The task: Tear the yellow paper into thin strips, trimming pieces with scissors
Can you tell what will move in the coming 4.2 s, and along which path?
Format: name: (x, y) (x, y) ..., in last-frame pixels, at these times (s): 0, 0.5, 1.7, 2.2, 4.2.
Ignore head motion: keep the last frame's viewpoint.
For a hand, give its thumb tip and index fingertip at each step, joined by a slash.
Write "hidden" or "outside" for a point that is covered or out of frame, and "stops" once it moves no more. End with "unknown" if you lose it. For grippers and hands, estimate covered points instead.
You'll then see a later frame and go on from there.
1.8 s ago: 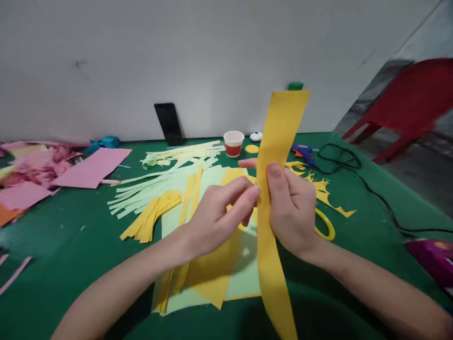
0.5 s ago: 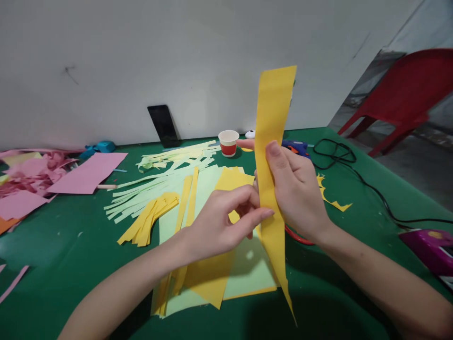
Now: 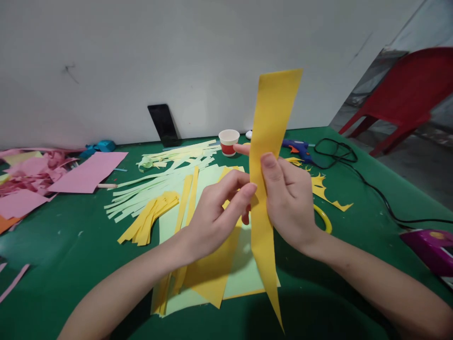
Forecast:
long yellow paper strip: (260, 194) (260, 202) (273, 186) (276, 191) (273, 198)
left hand: (256, 185)/(253, 202) (255, 186)/(248, 207) (276, 208)/(260, 240) (282, 211)/(291, 246) (248, 165)/(257, 165)
right hand: (263, 151)/(231, 152) (253, 153)/(225, 155) (289, 129)/(252, 139) (287, 126)/(257, 134) (284, 136)/(248, 136)

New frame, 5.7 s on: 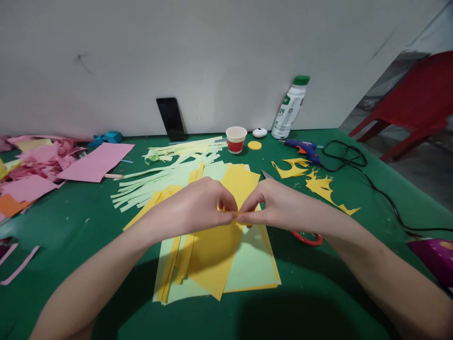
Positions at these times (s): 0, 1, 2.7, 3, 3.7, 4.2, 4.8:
long yellow paper strip: (239, 217) (242, 219) (262, 200) (261, 202) (264, 206) (266, 209) (278, 201)
left hand: (234, 215)/(236, 222) (232, 212)/(235, 217) (197, 207)/(198, 212) (191, 209)/(191, 214) (202, 196)/(203, 199) (267, 209)/(268, 215) (234, 198)/(236, 201)
right hand: (242, 219)/(252, 235) (247, 220)/(270, 230) unknown

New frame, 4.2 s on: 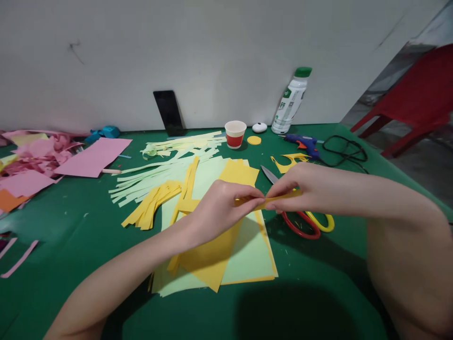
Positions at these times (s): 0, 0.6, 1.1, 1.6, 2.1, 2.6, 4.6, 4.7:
long yellow paper strip: (263, 202) (276, 194) (244, 203) (248, 200) (243, 200) (264, 190) (252, 193) (243, 192)
left hand: (264, 202)/(266, 208) (232, 191)/(234, 195) (228, 200)/(235, 207) (226, 186)/(230, 181) (228, 194)/(235, 198) (205, 175)/(209, 178) (213, 172)/(217, 171) (224, 194)/(225, 196)
right hand: (265, 208)/(283, 218) (297, 195)/(316, 210) (245, 204)/(255, 217) (253, 198)/(274, 215) (246, 200)/(268, 221) unknown

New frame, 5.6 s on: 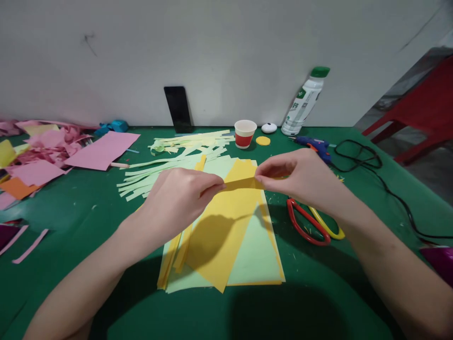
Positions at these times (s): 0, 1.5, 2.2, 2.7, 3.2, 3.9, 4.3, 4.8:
long yellow paper strip: (248, 183) (239, 187) (243, 185) (252, 179) (253, 185) (243, 187) (254, 184) (247, 194)
left hand: (216, 183)/(217, 193) (224, 186)/(232, 184) (217, 173)/(220, 178) (209, 162)/(210, 166) (228, 176)/(231, 166) (224, 177)/(229, 180) (198, 154)/(203, 156) (240, 195)/(242, 197)
right hand: (259, 182)/(257, 186) (247, 189)/(241, 199) (254, 187)/(251, 202) (265, 181)/(262, 194) (265, 185)/(261, 196) (253, 193)/(250, 200) (264, 188)/(262, 197) (252, 196)/(255, 208)

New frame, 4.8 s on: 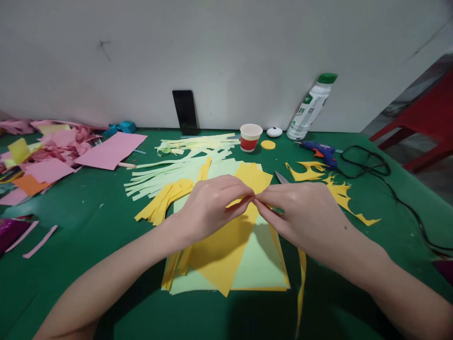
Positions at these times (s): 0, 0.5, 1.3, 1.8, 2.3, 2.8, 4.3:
long yellow paper strip: (254, 197) (256, 189) (247, 192) (230, 178) (226, 160) (219, 171) (229, 185)
left hand: (248, 198)/(250, 200) (223, 171)/(226, 174) (244, 189)/(248, 192) (212, 157)/(214, 160) (222, 149)/(230, 142) (232, 161)/(219, 187) (245, 186)/(250, 198)
right hand: (259, 200)/(262, 212) (267, 193)/(261, 199) (247, 186)/(244, 192) (252, 186)/(248, 190) (256, 188)/(257, 188) (248, 193)/(252, 197) (239, 197)/(257, 207)

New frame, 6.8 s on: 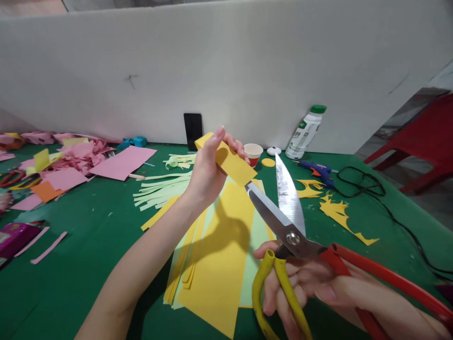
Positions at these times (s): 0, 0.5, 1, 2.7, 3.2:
long yellow paper strip: (226, 157) (219, 147) (228, 151) (222, 123) (233, 145)
scissors with red and yellow handles: hidden (305, 246) (311, 244) hidden (294, 209)
left hand: (216, 114)/(233, 152) (250, 136)/(250, 161) (281, 168)/(275, 181) (233, 129)/(232, 136) (247, 155)/(253, 141)

